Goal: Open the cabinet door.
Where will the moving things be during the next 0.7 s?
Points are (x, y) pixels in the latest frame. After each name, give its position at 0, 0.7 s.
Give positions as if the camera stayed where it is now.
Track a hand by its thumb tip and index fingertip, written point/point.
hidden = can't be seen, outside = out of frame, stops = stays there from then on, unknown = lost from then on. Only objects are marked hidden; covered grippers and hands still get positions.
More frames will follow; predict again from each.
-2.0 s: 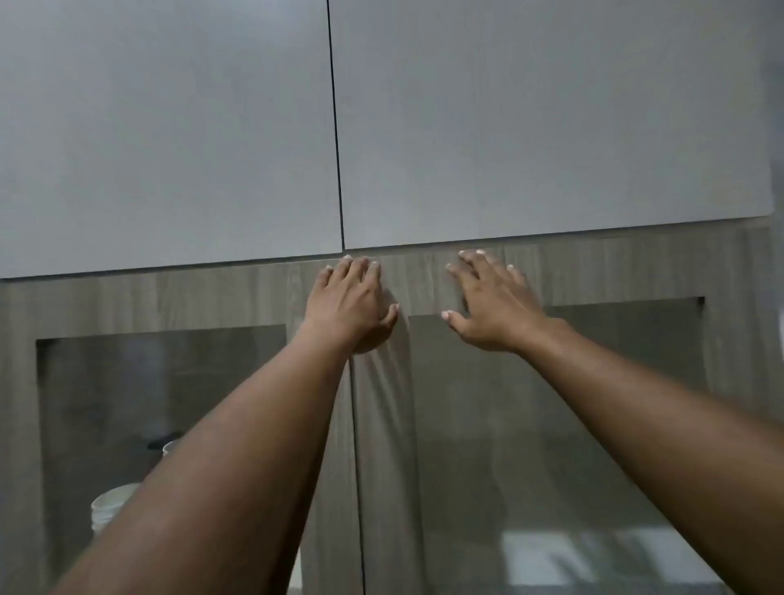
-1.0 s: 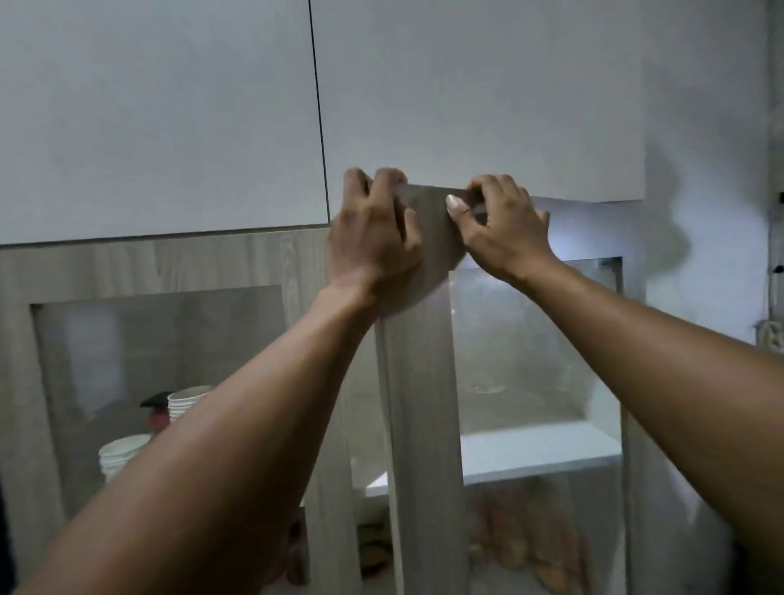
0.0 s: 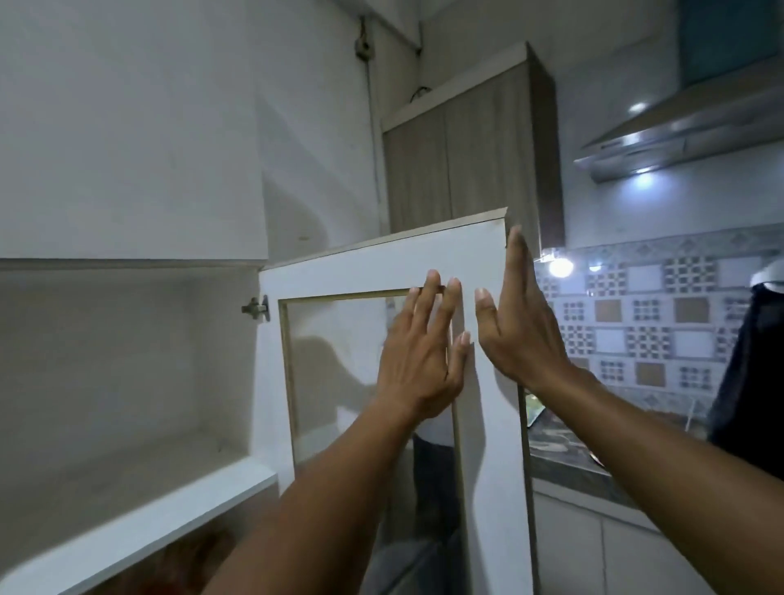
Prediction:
wood-framed glass cabinet door: (386, 442) (397, 414)
left hand: (467, 331)/(450, 281) (466, 344)/(462, 306)
right hand: (479, 289)/(519, 230) (496, 351)/(515, 304)

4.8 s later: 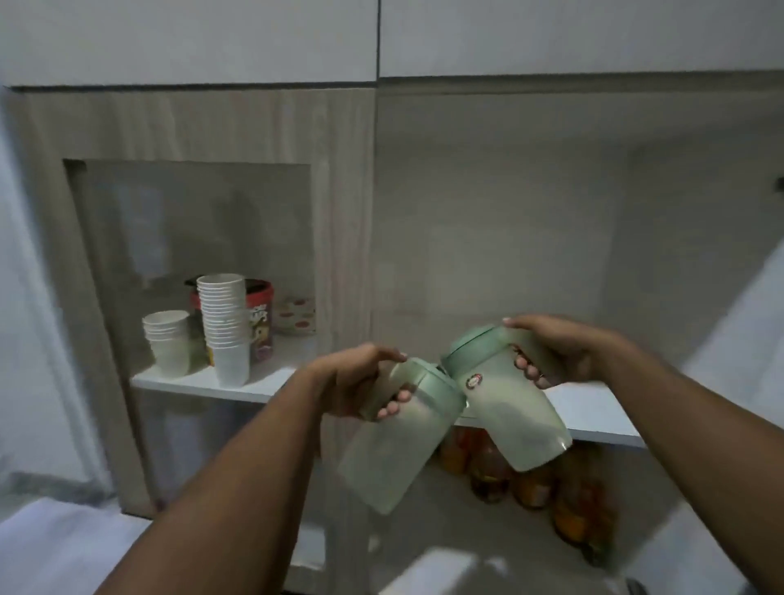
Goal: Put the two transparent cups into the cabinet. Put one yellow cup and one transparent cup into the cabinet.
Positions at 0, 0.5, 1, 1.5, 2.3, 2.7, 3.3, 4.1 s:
transparent cup with green lid: (507, 397) (628, 335) (609, 309) (597, 305) stops
transparent cup with green lid: (402, 434) (543, 332) (552, 305) (548, 306) (555, 295) stops
left hand: (406, 360)/(406, 395) (551, 321)/(559, 326) (562, 297)/(568, 301) (563, 283)/(554, 298) (508, 304)/(507, 324) (211, 419)/(215, 447) outside outside
right hand: (502, 323)/(519, 353) (652, 314)/(634, 319) (622, 300)/(611, 306) (609, 286)/(607, 305) (517, 316)/(517, 322) (264, 410)/(267, 420) outside outside

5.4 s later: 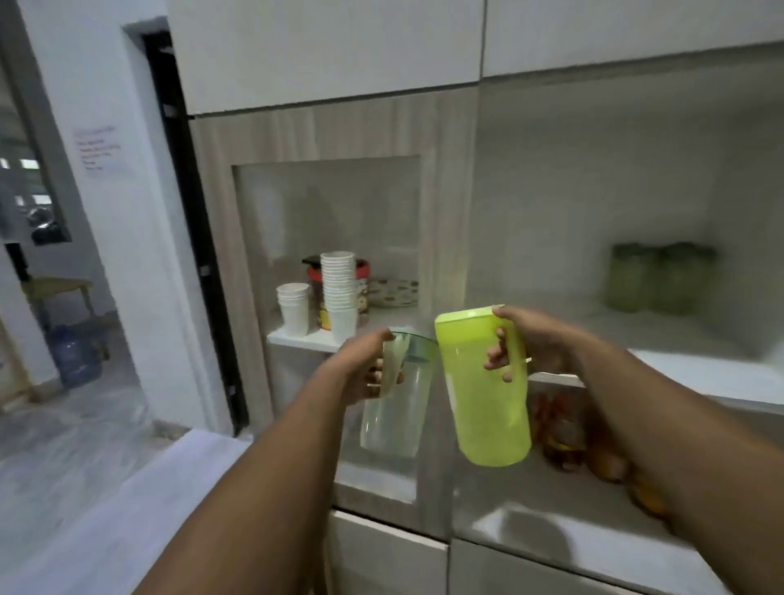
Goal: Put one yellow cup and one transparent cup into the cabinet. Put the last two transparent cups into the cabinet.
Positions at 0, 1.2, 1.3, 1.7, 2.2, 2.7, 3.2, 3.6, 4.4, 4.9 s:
yellow lidded cup: (485, 386) (594, 268) stops
transparent cup with green lid: (399, 393) (544, 272) stops
left hand: (395, 337)/(401, 359) (543, 263)/(544, 266) (542, 264)/(543, 267) (547, 260)/(545, 266) (565, 255)/(560, 259) (470, 339)/(468, 346) (15, 573)/(20, 583) outside outside outside
right hand: (492, 306)/(503, 333) (607, 234)/(601, 252) (603, 232)/(597, 249) (600, 229)/(591, 249) (589, 260)/(585, 259) (497, 322)/(487, 319) (122, 485)/(118, 478) outside outside outside

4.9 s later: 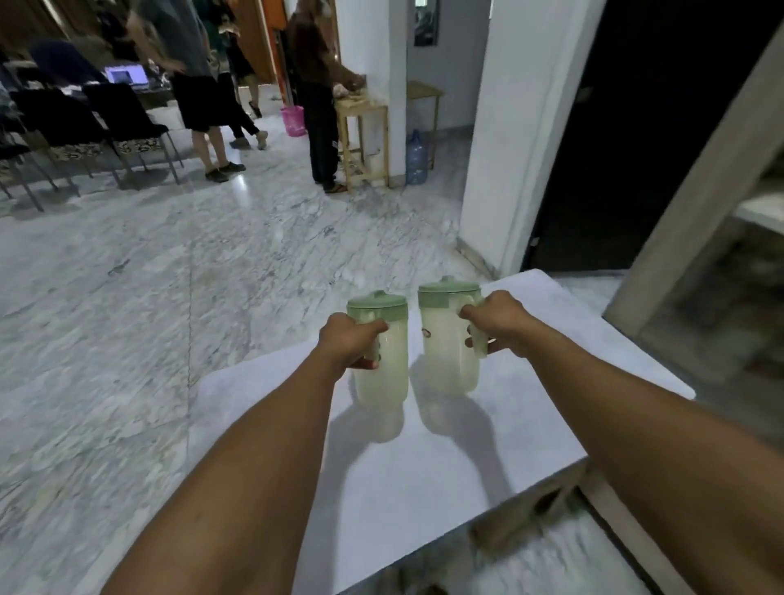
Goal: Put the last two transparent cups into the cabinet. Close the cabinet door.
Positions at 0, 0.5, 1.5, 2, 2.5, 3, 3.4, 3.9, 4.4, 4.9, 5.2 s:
transparent cup with green lid: (450, 335) outside hidden hidden hidden hidden hidden hidden hidden hidden hidden
transparent cup with green lid: (379, 350) outside hidden hidden hidden hidden hidden hidden hidden hidden hidden
left hand: (391, 327)/(372, 336) outside unknown
right hand: (463, 313)/(470, 321) outside unknown

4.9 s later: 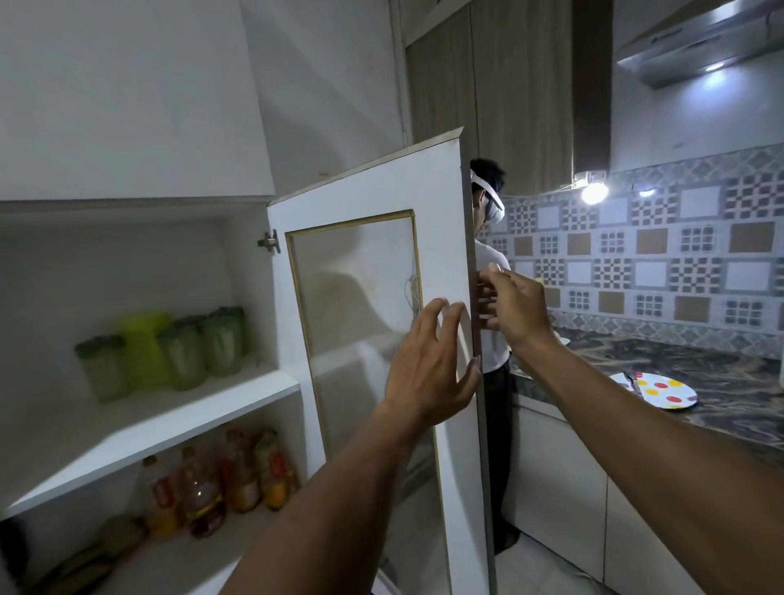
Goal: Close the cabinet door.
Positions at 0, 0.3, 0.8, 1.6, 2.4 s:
wood-framed glass cabinet door: (374, 393) (338, 405) (242, 429) (234, 396) (244, 390)
left hand: (480, 358)/(457, 304) (359, 409)/(323, 345) (10, 467)/outside outside outside
right hand: (493, 265)/(470, 281) (359, 301)/(332, 320) (26, 379)/(25, 366) outside outside

